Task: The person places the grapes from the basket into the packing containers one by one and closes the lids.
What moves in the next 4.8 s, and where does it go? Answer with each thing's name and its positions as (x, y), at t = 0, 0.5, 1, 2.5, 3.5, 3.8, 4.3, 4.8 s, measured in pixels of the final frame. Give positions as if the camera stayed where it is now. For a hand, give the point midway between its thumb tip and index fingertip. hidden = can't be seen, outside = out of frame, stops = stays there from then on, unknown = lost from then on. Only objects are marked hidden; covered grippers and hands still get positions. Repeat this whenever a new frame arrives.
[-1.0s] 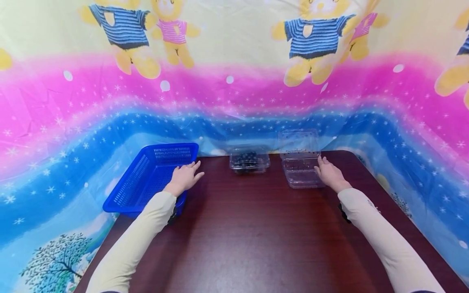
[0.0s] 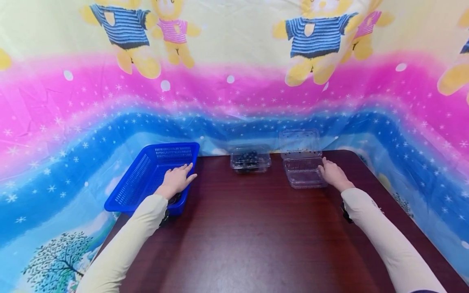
left hand: (196, 169) (190, 172) (189, 175) (187, 187) (183, 193) (180, 193) (179, 197) (178, 198)
right hand: (325, 162) (328, 162) (331, 164) (329, 169) (331, 167) stops

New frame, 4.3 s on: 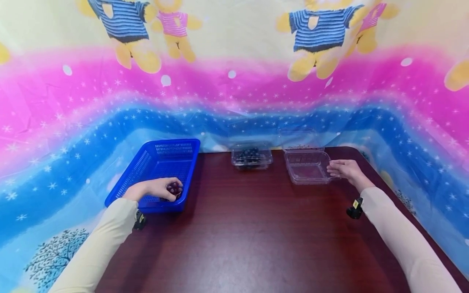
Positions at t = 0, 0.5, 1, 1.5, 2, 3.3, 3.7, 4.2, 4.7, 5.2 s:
open clear plastic clamshell container: (305, 155) (306, 156) (306, 157) (303, 157) (297, 156) (278, 162) (276, 165) (273, 166) (268, 168) (264, 169)
left hand: (180, 194) (179, 195) (179, 193) (175, 190) (174, 188) (171, 184) (171, 182) stops
right hand: (334, 163) (336, 163) (335, 163) (332, 162) (327, 162) (308, 164) (305, 166) (302, 168) (298, 171) (294, 174)

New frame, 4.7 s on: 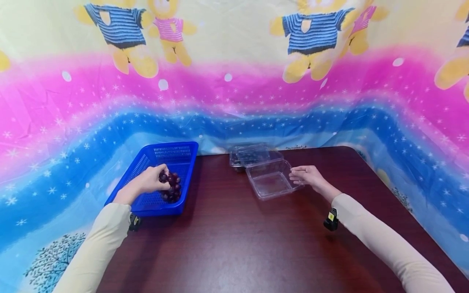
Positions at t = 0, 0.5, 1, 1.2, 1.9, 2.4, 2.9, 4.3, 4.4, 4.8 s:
open clear plastic clamshell container: (265, 168) (262, 170) (259, 171) (258, 172) (256, 175) (254, 177) stops
left hand: (169, 182) (168, 182) (168, 181) (169, 181) (168, 179) (168, 178) (168, 176) (168, 173) stops
right hand: (295, 171) (291, 174) (288, 178) (287, 179) (283, 185) (281, 188) stops

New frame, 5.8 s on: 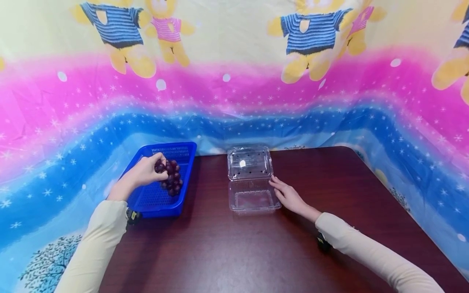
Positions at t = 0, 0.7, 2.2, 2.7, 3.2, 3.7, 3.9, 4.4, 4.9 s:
bunch of dark red grapes: (170, 177) (171, 174) (175, 165) (178, 161) (182, 160) (186, 160) (188, 159) (191, 160) (195, 160)
left hand: (166, 171) (168, 168) (172, 161) (174, 158) (177, 155) (181, 156) (183, 156) (186, 156) (190, 156)

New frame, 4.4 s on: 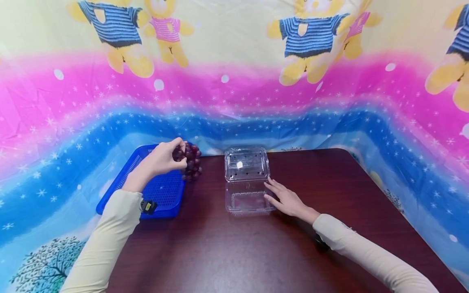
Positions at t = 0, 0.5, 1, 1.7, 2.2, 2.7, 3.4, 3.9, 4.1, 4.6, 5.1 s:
bunch of dark red grapes: (189, 160) (193, 161) (197, 162) (202, 164) (208, 166) (213, 169) (218, 174) (224, 176) (225, 178) (230, 180) (233, 183)
left hand: (185, 156) (189, 157) (192, 158) (197, 160) (203, 162) (209, 165) (215, 170) (220, 172) (222, 174) (227, 178) (230, 182)

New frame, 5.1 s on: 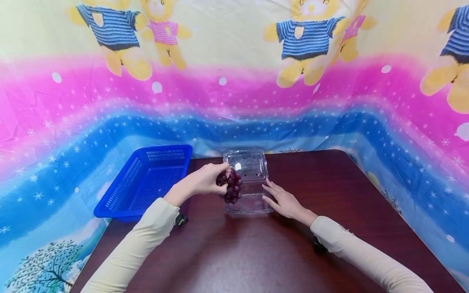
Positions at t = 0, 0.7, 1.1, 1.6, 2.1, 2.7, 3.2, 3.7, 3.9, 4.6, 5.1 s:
bunch of dark red grapes: (231, 185) (233, 190) (234, 192) (236, 195) (239, 195) (242, 195) (243, 194) (245, 194) (246, 193) (251, 193) (251, 193)
left hand: (228, 183) (230, 188) (232, 190) (234, 193) (237, 192) (242, 191) (244, 189) (245, 186) (245, 186) (250, 186) (249, 188)

